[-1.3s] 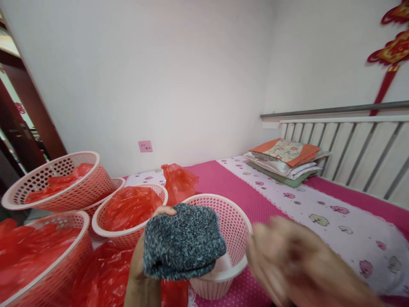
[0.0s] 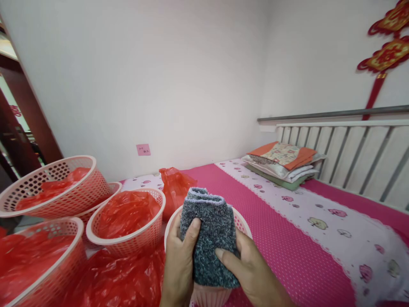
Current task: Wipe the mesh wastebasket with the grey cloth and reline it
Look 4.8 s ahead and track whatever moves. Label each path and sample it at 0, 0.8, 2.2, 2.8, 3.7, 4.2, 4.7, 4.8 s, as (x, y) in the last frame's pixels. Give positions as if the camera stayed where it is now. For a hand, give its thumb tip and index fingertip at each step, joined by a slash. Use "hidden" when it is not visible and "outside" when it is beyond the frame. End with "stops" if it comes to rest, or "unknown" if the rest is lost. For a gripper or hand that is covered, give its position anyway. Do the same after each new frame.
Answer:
empty pale pink mesh wastebasket: (208, 260) (208, 260) (221, 254) (221, 249) (224, 271) stops
grey speckled cloth: (208, 239) (202, 243) (232, 269) (249, 258) (203, 240) (201, 248) (199, 255) (200, 242)
left hand: (201, 216)/(194, 203) (191, 215)/(189, 205) (187, 222)/(189, 214) (193, 214)/(196, 209) (198, 233)/(202, 221) (196, 236)/(203, 221) (193, 237)/(200, 221) (193, 237)/(200, 221)
right hand: (214, 245)/(209, 221) (217, 237)/(210, 217) (249, 281)/(241, 257) (250, 259)/(250, 243) (213, 247)/(208, 237) unknown

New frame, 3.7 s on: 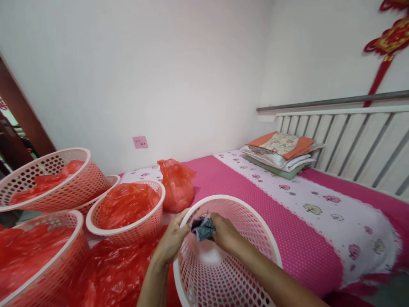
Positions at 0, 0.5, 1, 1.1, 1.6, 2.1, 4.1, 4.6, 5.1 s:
grey speckled cloth: (203, 228) (201, 235) (200, 242) (200, 229) (214, 241) (210, 256) (191, 274) (220, 279) (252, 284)

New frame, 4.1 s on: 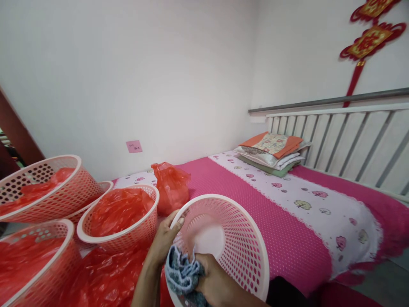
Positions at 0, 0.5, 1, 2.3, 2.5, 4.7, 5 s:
empty pale pink mesh wastebasket: (217, 252) (216, 254) (215, 252) (211, 243) stops
grey speckled cloth: (185, 275) (213, 278) (244, 281) (246, 242) (245, 227) (192, 244) (191, 249)

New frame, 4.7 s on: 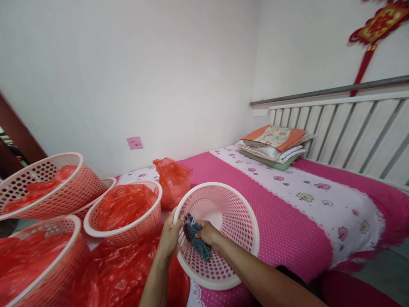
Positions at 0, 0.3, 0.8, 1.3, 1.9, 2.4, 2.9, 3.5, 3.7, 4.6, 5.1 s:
empty pale pink mesh wastebasket: (216, 235) (216, 236) (216, 236) (216, 236) (216, 235) (216, 236) (214, 239) (212, 231) (211, 226) (213, 231) (215, 230)
grey speckled cloth: (196, 236) (194, 241) (191, 246) (189, 252) (182, 285) outside (262, 227) (247, 231) (247, 230) (250, 233) (249, 220)
left hand: (186, 215)/(186, 205) (185, 214)/(186, 206) (185, 212)/(186, 205) (185, 212)/(187, 205) (187, 217)/(186, 206) (187, 219)/(186, 206) (186, 220)/(186, 206) (182, 216)/(178, 201) (183, 216)/(179, 203) (178, 206)/(186, 204) (180, 206)/(187, 203)
right hand: (188, 227)/(188, 227) (195, 243)/(188, 234) (192, 253)/(190, 245) (195, 267)/(189, 256) (202, 297)/(183, 285) outside (257, 212)/(254, 213) (246, 217)/(246, 217) (247, 218)/(248, 217) (249, 221)/(248, 219) (250, 218)/(250, 213)

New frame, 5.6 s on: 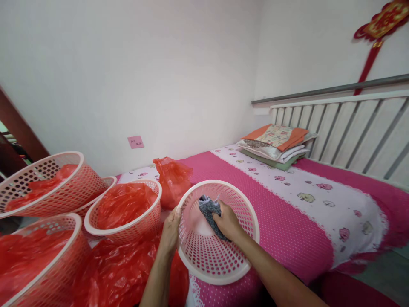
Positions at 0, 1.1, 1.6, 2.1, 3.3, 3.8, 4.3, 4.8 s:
grey speckled cloth: (212, 215) hidden (198, 227) (197, 233) (195, 243) (194, 245) (196, 251) (194, 272)

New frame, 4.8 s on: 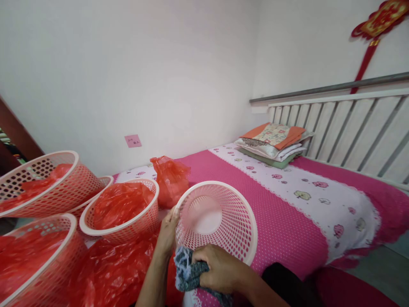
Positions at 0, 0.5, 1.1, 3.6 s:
grey speckled cloth: (190, 271) (200, 278) (206, 267) hidden
right hand: (198, 282)/(196, 280) (216, 297)/(203, 274) (208, 271)/(204, 265) unknown

